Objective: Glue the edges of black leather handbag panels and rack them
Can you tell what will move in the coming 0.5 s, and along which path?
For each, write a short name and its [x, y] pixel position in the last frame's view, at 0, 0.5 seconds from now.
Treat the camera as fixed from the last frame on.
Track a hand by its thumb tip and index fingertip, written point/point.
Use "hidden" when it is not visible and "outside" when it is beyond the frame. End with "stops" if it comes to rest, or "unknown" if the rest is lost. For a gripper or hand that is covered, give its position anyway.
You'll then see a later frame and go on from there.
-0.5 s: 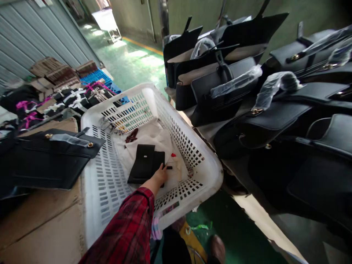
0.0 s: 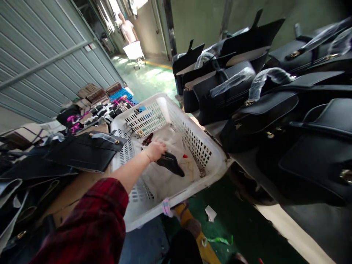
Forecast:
black leather bag panel with metal clasp: [169, 163] outside
left hand: [163, 153]/[164, 155] outside

